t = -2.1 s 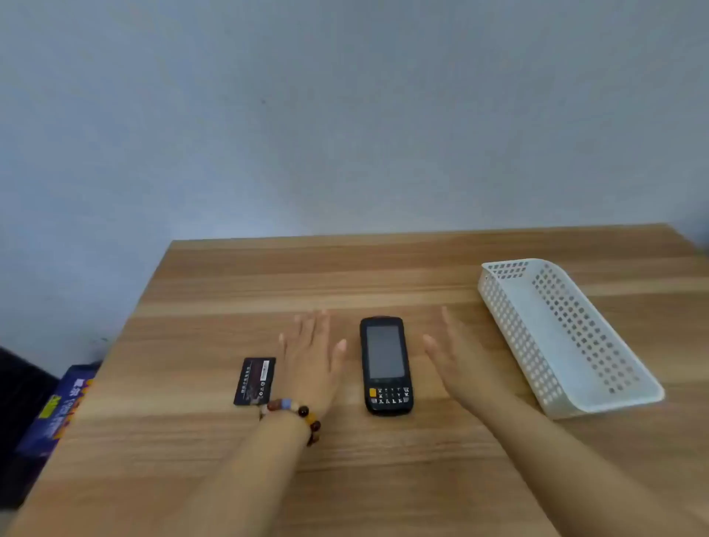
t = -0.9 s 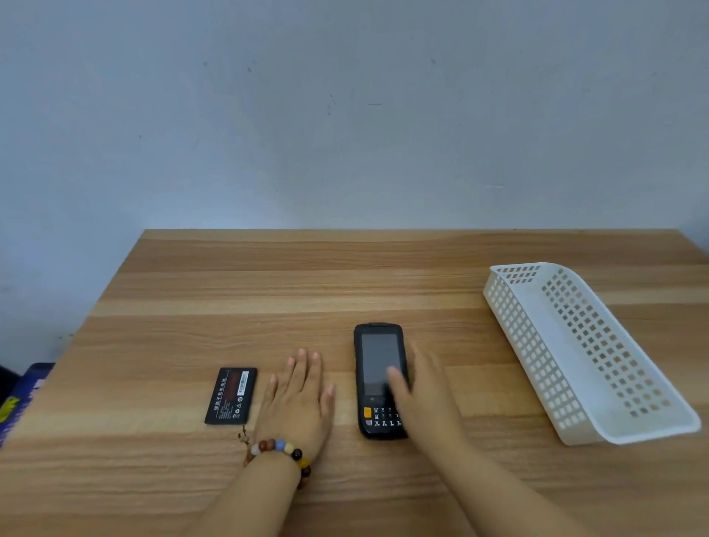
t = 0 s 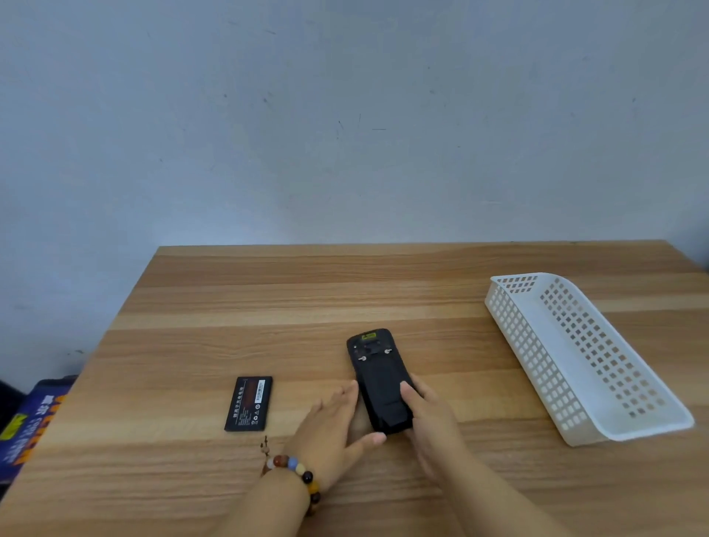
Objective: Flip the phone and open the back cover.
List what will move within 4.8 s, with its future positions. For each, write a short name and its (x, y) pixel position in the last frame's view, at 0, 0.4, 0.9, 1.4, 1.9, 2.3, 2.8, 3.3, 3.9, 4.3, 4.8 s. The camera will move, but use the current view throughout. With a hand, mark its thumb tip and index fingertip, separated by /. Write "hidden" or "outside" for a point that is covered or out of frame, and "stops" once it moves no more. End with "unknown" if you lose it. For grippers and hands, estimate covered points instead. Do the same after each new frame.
left hand: (381, 429)/(356, 373) (381, 443)/(356, 367) (376, 442)/(355, 365) (375, 445)/(356, 365) (376, 442)/(357, 365) (375, 443)/(357, 365) (376, 442)/(356, 365) (377, 443)/(356, 366) (381, 418)/(357, 409) (378, 444)/(355, 364) (378, 447)/(356, 364)
right hand: (398, 382)/(385, 366) (390, 397)/(391, 379) (398, 346)/(393, 332) (392, 350)/(394, 344) (401, 338)/(398, 339) (399, 342)/(392, 341) (360, 358)/(364, 335) (363, 353)/(364, 341) (395, 349)/(353, 352) (368, 363)/(367, 356) (377, 405)/(373, 347)

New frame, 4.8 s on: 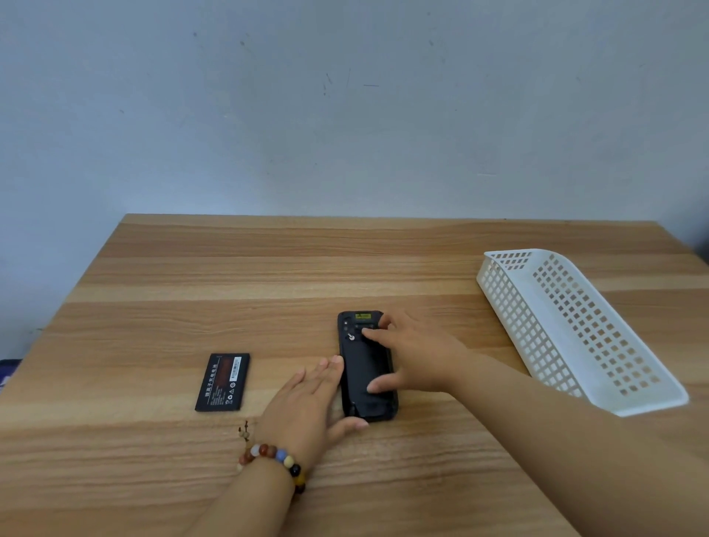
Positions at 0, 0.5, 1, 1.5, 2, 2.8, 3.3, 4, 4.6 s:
left hand: (364, 427)/(341, 341) (364, 428)/(339, 342) (365, 426)/(340, 344) (367, 426)/(341, 343) (369, 423)/(341, 345) (365, 427)/(341, 342) (366, 425)/(343, 341) (361, 424)/(342, 340) (370, 400)/(344, 365)
right hand: (363, 383)/(360, 322) (362, 402)/(357, 325) (356, 381)/(354, 331) (356, 355)/(355, 331) (375, 333)/(356, 328) (377, 331)/(339, 326) (374, 326)/(356, 327) (387, 319)/(375, 316) (367, 397)/(361, 335)

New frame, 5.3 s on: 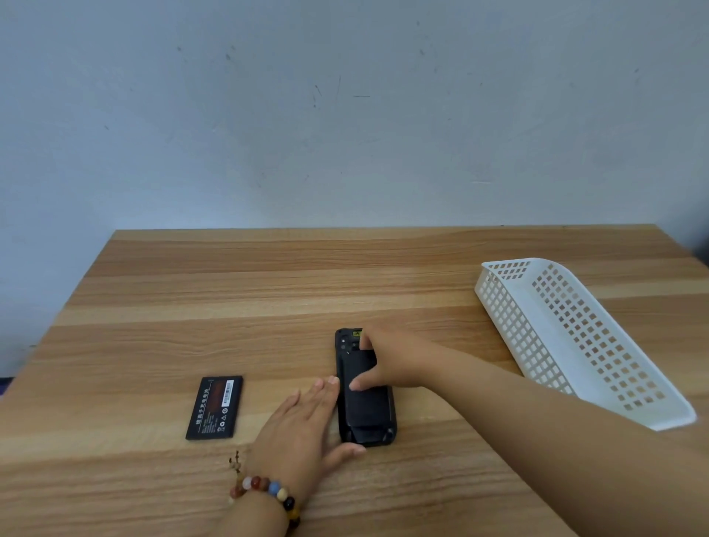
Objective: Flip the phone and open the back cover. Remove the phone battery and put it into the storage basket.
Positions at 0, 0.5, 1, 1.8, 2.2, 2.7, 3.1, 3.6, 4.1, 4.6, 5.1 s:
black phone back cover: (367, 391) (439, 368) (453, 396) (466, 387) stops
left hand: (362, 422)/(335, 405) (367, 425)/(338, 403) (364, 458)/(338, 362) (366, 459)/(340, 360) (368, 430)/(336, 405) (367, 427)/(336, 394) (368, 441)/(338, 369) (364, 430)/(333, 397) (364, 441)/(333, 391) (361, 448)/(332, 390) (361, 427)/(331, 383)
right hand: (347, 386)/(358, 347) (451, 393)/(441, 378) (454, 425)/(444, 420) (431, 433)/(432, 371) (399, 479)/(400, 355) (361, 436)/(362, 340) (357, 425)/(357, 347) (352, 448)/(350, 347) (349, 445)/(342, 354) (350, 444)/(344, 359) (351, 428)/(343, 351)

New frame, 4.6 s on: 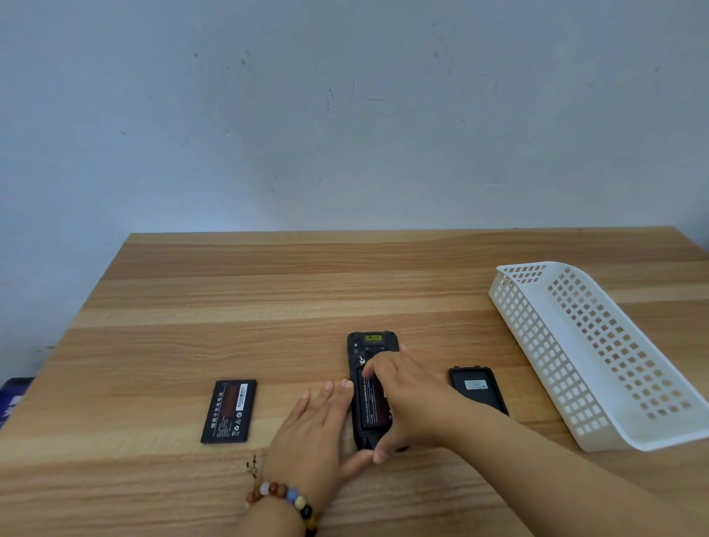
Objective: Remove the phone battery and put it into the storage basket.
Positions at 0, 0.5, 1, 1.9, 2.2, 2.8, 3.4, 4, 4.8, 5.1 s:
black battery with small print: (377, 396) (379, 397) (378, 397) (382, 389) (392, 373) (389, 378) (616, 262) (542, 309) stops
left hand: (376, 454)/(345, 395) (376, 433)/(344, 388) (376, 431)/(347, 391) (378, 434)/(348, 392) (378, 436)/(348, 391) (378, 435)/(347, 395) (383, 442)/(354, 384) (380, 447)/(353, 372) (379, 440)/(352, 372) (380, 442)/(352, 384)
right hand: (365, 450)/(358, 363) (366, 434)/(356, 355) (375, 417)/(358, 365) (387, 399)/(393, 370) (395, 396)/(390, 365) (391, 396)/(394, 379) (610, 277)/(618, 270) (537, 316)/(543, 314) (547, 325)/(548, 328) (551, 327)/(556, 339)

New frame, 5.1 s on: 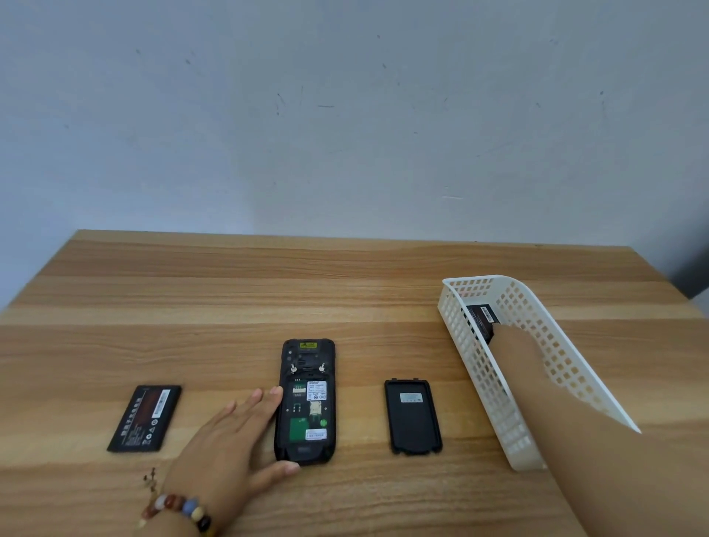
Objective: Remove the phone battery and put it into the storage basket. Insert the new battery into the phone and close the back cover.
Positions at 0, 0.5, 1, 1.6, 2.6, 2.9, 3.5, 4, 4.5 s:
black battery with bold white lettering: (145, 419) (145, 419) (145, 419) (145, 419) (145, 419) (145, 419) (146, 413) (153, 401) (216, 364)
left hand: (298, 455)/(284, 393) (297, 453)/(283, 393) (298, 455)/(286, 383) (298, 455)/(281, 398) (288, 461)/(279, 373) (236, 421)/(250, 367) (181, 395)/(130, 381) (181, 396)/(150, 378) (239, 349)/(235, 345)
right hand: (494, 341)/(495, 353) (490, 341)/(494, 355) (486, 341)/(491, 357) (490, 344)/(493, 357) (492, 297)/(505, 286) (377, 331)/(392, 281) (370, 373)/(384, 341) stops

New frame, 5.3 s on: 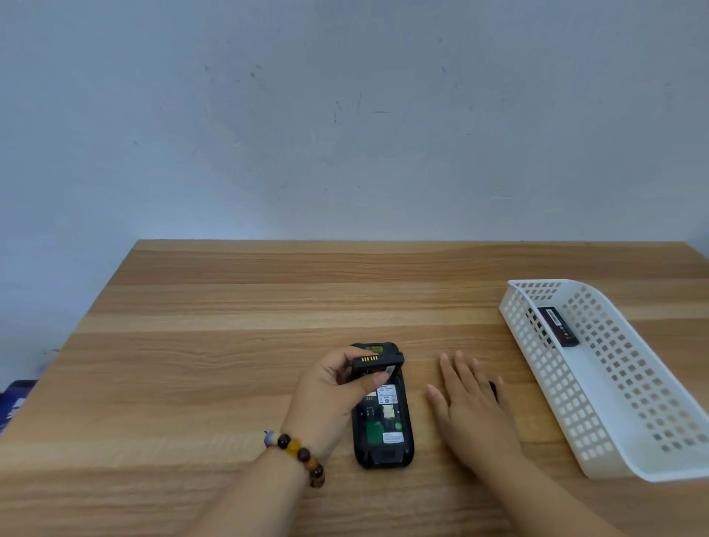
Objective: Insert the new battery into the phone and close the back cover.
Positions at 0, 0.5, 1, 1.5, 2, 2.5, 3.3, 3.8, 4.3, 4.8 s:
black battery with bold white lettering: (377, 367) (377, 377) (386, 390) (381, 419) (383, 410) stops
left hand: (385, 377)/(382, 358) (387, 390)/(387, 368) (384, 401)/(380, 372) (377, 427)/(361, 399) (377, 424)/(373, 378) (374, 421)/(373, 378) (374, 419)/(375, 376) (373, 425)/(375, 399) (390, 438)/(376, 398) (379, 441)/(357, 446)
right hand: (432, 379)/(446, 345) (394, 389)/(384, 356) (399, 391)/(390, 363) (375, 439)/(381, 393) (388, 433)/(391, 388) (385, 429)/(387, 386) (392, 432)/(389, 400) (389, 430)/(388, 404) (394, 479)/(386, 446) (394, 516)/(390, 453)

